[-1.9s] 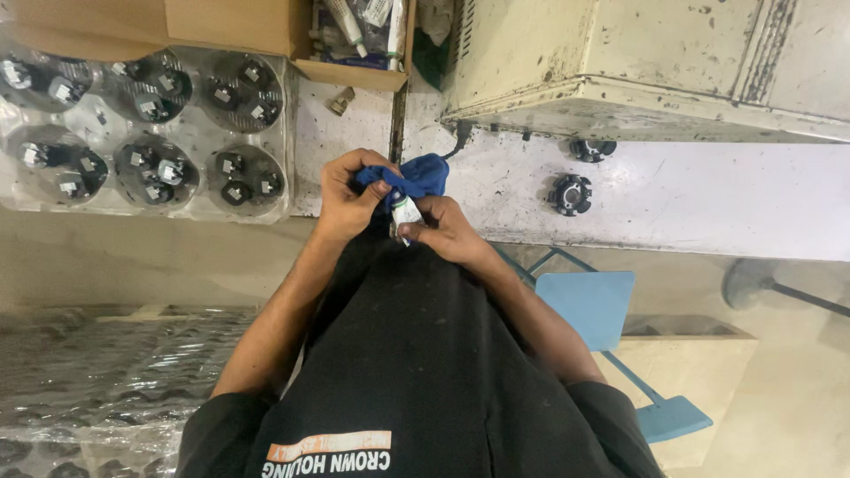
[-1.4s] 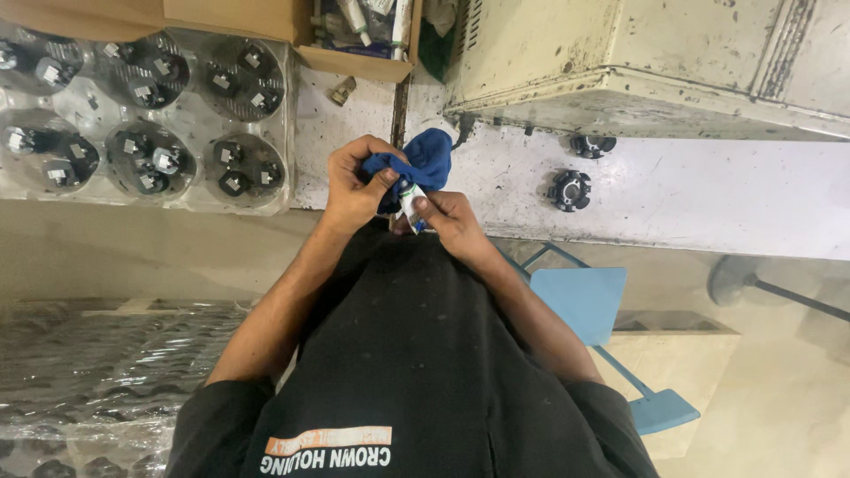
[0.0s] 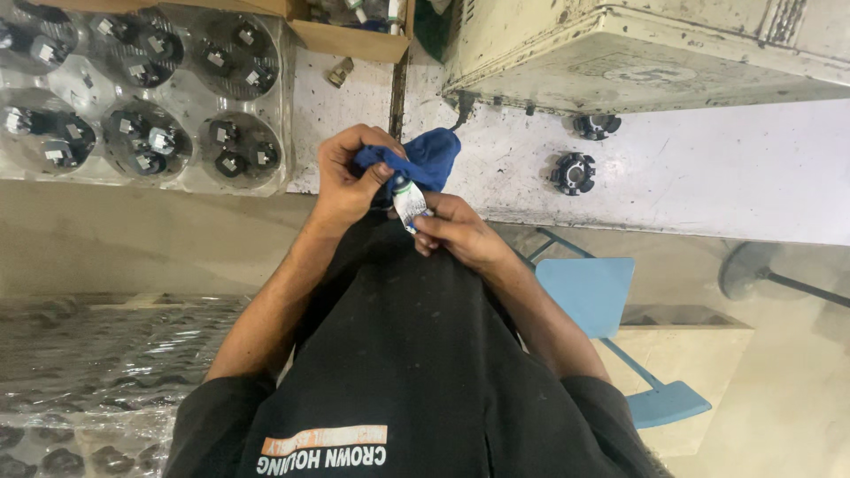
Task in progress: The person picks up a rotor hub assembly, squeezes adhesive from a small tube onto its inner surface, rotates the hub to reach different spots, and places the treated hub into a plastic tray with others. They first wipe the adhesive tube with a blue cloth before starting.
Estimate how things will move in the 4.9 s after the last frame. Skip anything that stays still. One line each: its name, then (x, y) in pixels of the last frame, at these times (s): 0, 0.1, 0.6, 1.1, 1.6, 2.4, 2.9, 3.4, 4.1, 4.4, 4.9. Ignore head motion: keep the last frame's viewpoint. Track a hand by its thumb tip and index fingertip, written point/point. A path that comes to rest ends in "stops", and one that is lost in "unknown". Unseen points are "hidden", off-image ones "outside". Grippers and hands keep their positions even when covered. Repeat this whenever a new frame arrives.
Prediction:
blue cloth: (420, 159) (418, 158) (426, 155) (427, 148) (437, 147) (421, 143) (471, 141) (470, 153) stops
crumpled adhesive tube with dark nozzle: (410, 204) (414, 206) (418, 201) (415, 207) (428, 203) (437, 184) (464, 171) (469, 172) (477, 174) stops
full white adhesive tube: hidden hidden hidden hidden hidden hidden hidden hidden outside (352, 4) (397, 140)
left hand: (398, 163)/(393, 158) (391, 162)/(386, 156) (396, 164)/(391, 156) (383, 171)/(384, 160) (410, 183)/(404, 167) (419, 161)/(417, 156) (467, 154)/(471, 133) (359, 134)/(343, 111) (345, 150)/(341, 136) (325, 124)/(268, 76) (358, 166)/(373, 134)
right hand: (417, 220)/(398, 216) (426, 231)/(404, 218) (420, 220)/(420, 199) (433, 223)/(426, 219) (453, 208)/(428, 197) (432, 192)/(444, 175) (491, 176)/(499, 171) outside outside (377, 9)/outside (397, 157)/(413, 122)

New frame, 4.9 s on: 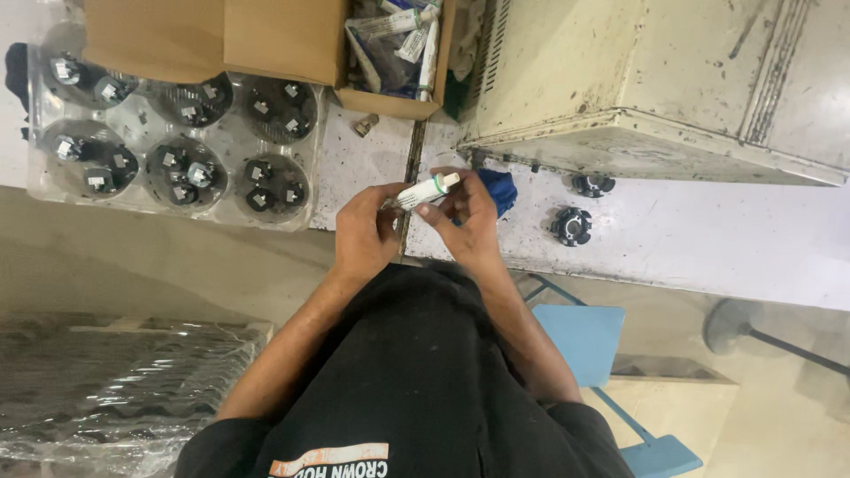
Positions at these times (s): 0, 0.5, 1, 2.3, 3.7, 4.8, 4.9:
full white adhesive tube: (422, 193) (418, 215) (424, 257) (445, 393) (406, 360) (458, 324) (470, 326)
left hand: (385, 213)/(402, 187) (417, 237)/(410, 211) (395, 240)/(414, 222) (430, 401)/(432, 393) (409, 342)/(400, 344) (502, 253)/(509, 243) (530, 208)/(532, 203)
right hand: (421, 207)/(437, 177) (416, 217)/(426, 206) (414, 233)/(395, 244) (437, 399)/(433, 387) (393, 358)/(403, 342) (452, 315)/(458, 313) (465, 316)/(470, 310)

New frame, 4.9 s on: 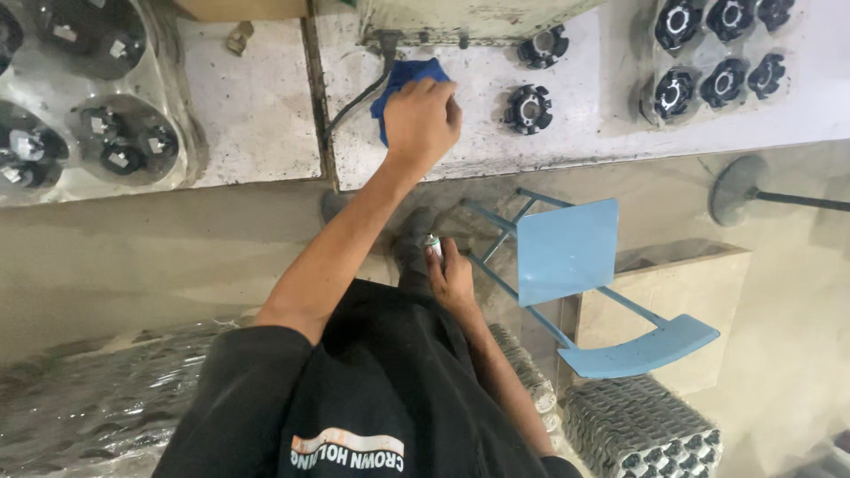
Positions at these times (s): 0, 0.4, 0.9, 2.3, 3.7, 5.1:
crumpled adhesive tube with dark nozzle: (424, 132) (424, 132) (424, 132) (424, 132) (428, 135) (698, 91)
full white adhesive tube: (434, 250) (482, 235) (554, 199) (609, 195) (486, 162) (467, 109)
small translucent nozzle: hidden hidden (553, 104) (665, 166) (488, 115) hidden
left hand: (460, 87)/(459, 79) (465, 41)/(439, 49) (516, 105)/(510, 95) (602, 180)/(588, 134) (453, 119)/(423, 102) (571, 94)/(567, 67)
right hand: (424, 239)/(431, 233) (477, 232)/(481, 234) (547, 202)/(551, 194) (592, 203)/(591, 185) (493, 158)/(469, 164) (703, 99)/(708, 84)

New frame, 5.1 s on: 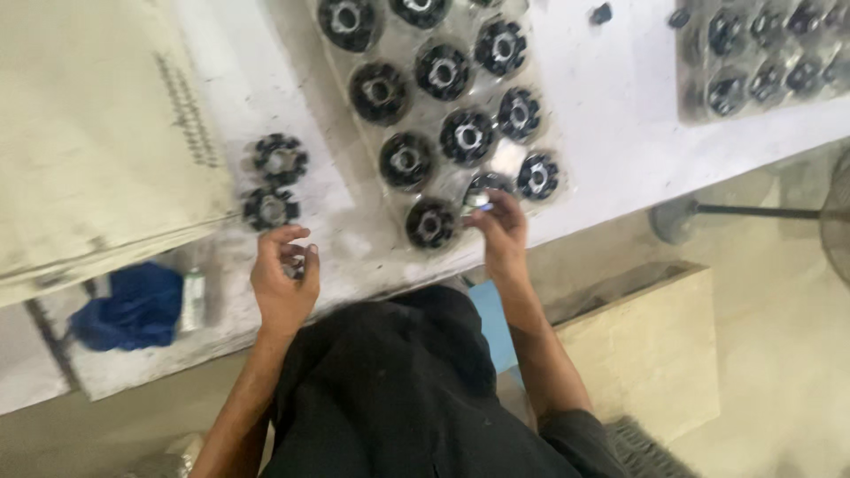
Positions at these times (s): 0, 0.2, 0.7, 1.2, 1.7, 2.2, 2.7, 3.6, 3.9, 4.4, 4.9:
crumpled adhesive tube with dark nozzle: (479, 202) (591, 141) (565, 142) (568, 185) (593, 224) (548, 272) (528, 289) (517, 309) (519, 326) (508, 326) (511, 327)
clear plastic tray of rotor hubs: (442, 86) (442, 86) (436, 83) (444, 127) (464, 204) stops
black rotor hub with silver center: (432, 223) (432, 223) (421, 231) (404, 254) (407, 256) (415, 254) (457, 305) (466, 321) (474, 313) stops
black rotor hub with silver center: (405, 161) (405, 161) (399, 163) (396, 193) (402, 202) stops
black rotor hub with silver center: (467, 135) (467, 135) (461, 142) (459, 177) (463, 183) stops
left hand: (313, 252)/(294, 232) (400, 207)/(363, 184) (389, 210)/(357, 189) (364, 237)/(333, 210) (382, 286)/(372, 281) (442, 256)/(411, 256) (457, 328)/(447, 309) (456, 337)/(458, 303) (465, 326)/(471, 302) (469, 316)/(476, 295) (468, 314)/(476, 293)
right hand: (477, 215)/(483, 196) (592, 147)/(584, 138) (573, 149)/(553, 139) (576, 184)/(562, 172) (597, 222)/(601, 207) (551, 267)/(554, 249) (518, 282)/(528, 264) (507, 306)/(512, 283) (509, 315)/(527, 312) stops

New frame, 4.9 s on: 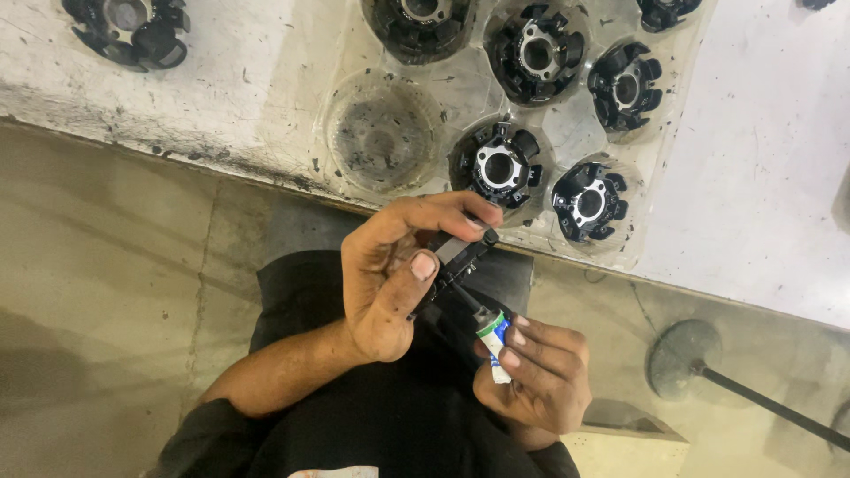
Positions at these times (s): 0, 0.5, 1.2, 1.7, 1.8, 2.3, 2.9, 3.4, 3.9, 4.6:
crumpled adhesive tube with dark nozzle: (495, 341) (498, 341) (525, 360) (509, 357) (509, 357) (546, 367) (562, 297) (557, 289) (538, 322) (498, 338)
black rotor hub with silver center: (452, 263) (446, 260) (433, 260) (434, 270) (434, 271) (409, 266) (388, 133) stops
black rotor hub with silver center: (420, 9) (420, 9) (420, 9) (420, 9) (420, 9) (420, 9) (430, 0) (482, 82) (424, 227) (458, 274)
left hand: (427, 258)/(463, 237) (411, 245)/(452, 226) (369, 236)/(429, 198) (376, 238)/(436, 210) (377, 238)/(437, 210) (341, 221)/(402, 193) (427, 80)/(425, 66) (453, 147)/(433, 103) (414, 272)/(434, 164) (452, 299)/(484, 244)
right hand: (487, 333)/(510, 351) (490, 334)/(512, 353) (500, 350)/(550, 370) (488, 349)/(524, 368) (487, 350)/(523, 370) (531, 368)/(576, 367) (569, 313)/(593, 281) (567, 314)/(591, 291) (521, 330)/(571, 343) (492, 349)/(515, 367)

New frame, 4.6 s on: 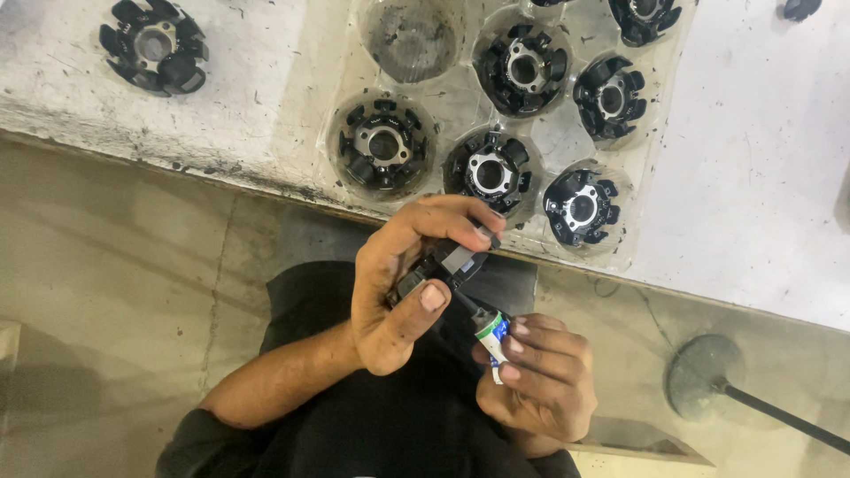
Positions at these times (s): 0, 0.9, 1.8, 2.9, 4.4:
crumpled adhesive tube with dark nozzle: (493, 339) (513, 343) (517, 342) (566, 292) (509, 344)
black rotor hub with silver center: (441, 266) (440, 252) (448, 259) hidden (410, 26)
black rotor hub with silver center: (523, 69) (523, 69) (523, 69) (523, 69) (454, 262)
left hand: (438, 290)/(469, 242) (383, 225)/(438, 198) (401, 225)/(456, 209) (452, 43)/(446, 37) (450, 296)/(477, 234)
right hand: (487, 350)/(509, 366) (498, 339)/(537, 367) (500, 339)/(539, 367) (578, 318)/(588, 280) (506, 342)/(532, 351)

